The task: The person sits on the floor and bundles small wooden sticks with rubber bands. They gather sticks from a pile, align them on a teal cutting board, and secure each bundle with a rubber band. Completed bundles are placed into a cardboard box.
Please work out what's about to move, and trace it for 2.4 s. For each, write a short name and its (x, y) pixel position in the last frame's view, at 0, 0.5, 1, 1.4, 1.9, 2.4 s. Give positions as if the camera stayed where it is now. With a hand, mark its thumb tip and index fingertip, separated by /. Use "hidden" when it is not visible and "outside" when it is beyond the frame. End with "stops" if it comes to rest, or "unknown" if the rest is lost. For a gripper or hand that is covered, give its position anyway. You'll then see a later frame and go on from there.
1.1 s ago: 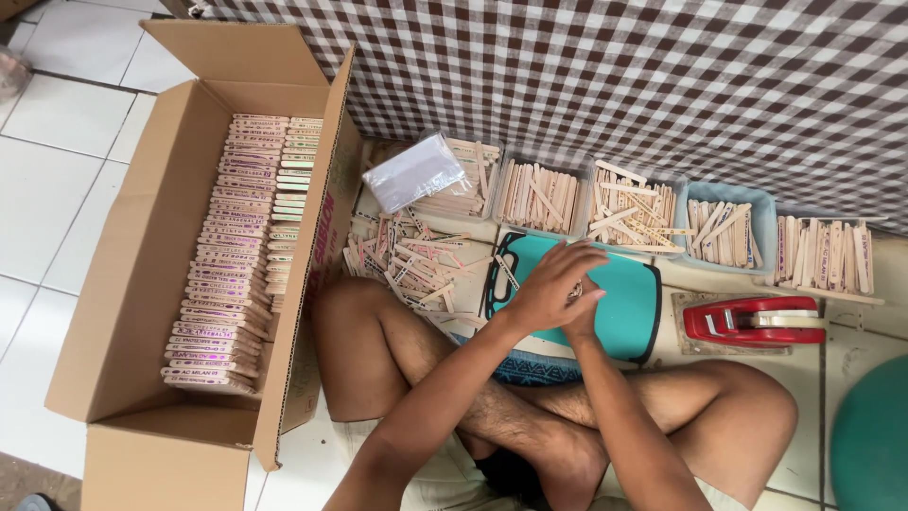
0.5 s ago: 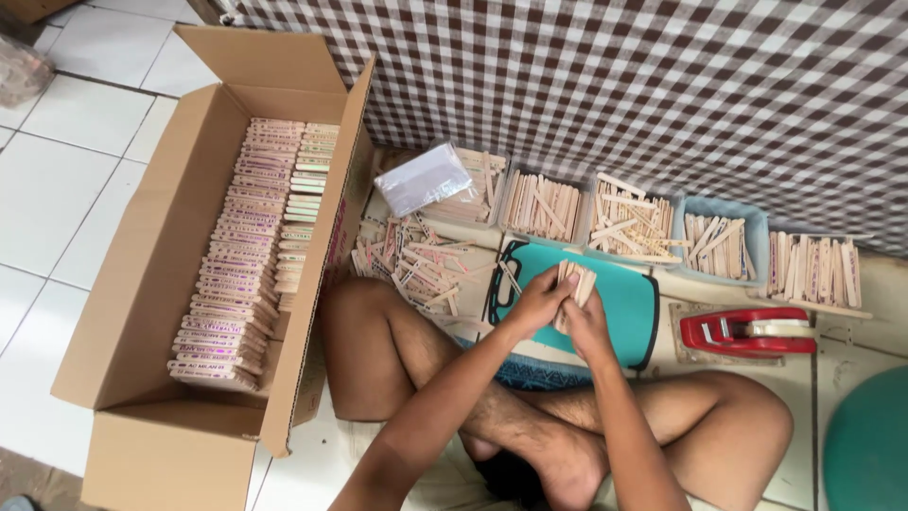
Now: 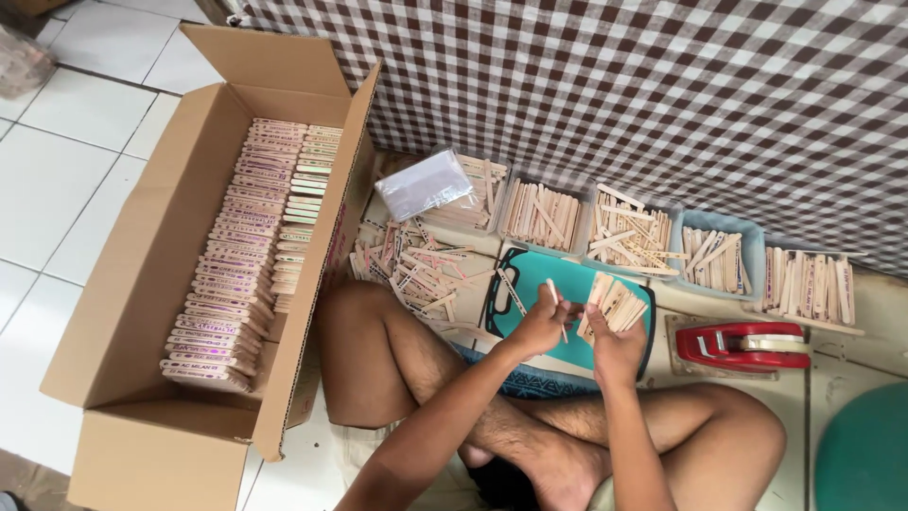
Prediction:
bunch of wooden sticks: (611, 307) (580, 308) (587, 313) (601, 304) (601, 304) (581, 303)
right hand: (580, 303)/(603, 294) (562, 319)/(567, 316) (567, 316)/(575, 308) (577, 305)/(595, 298) (559, 299)/(582, 293) (562, 302)/(569, 293)

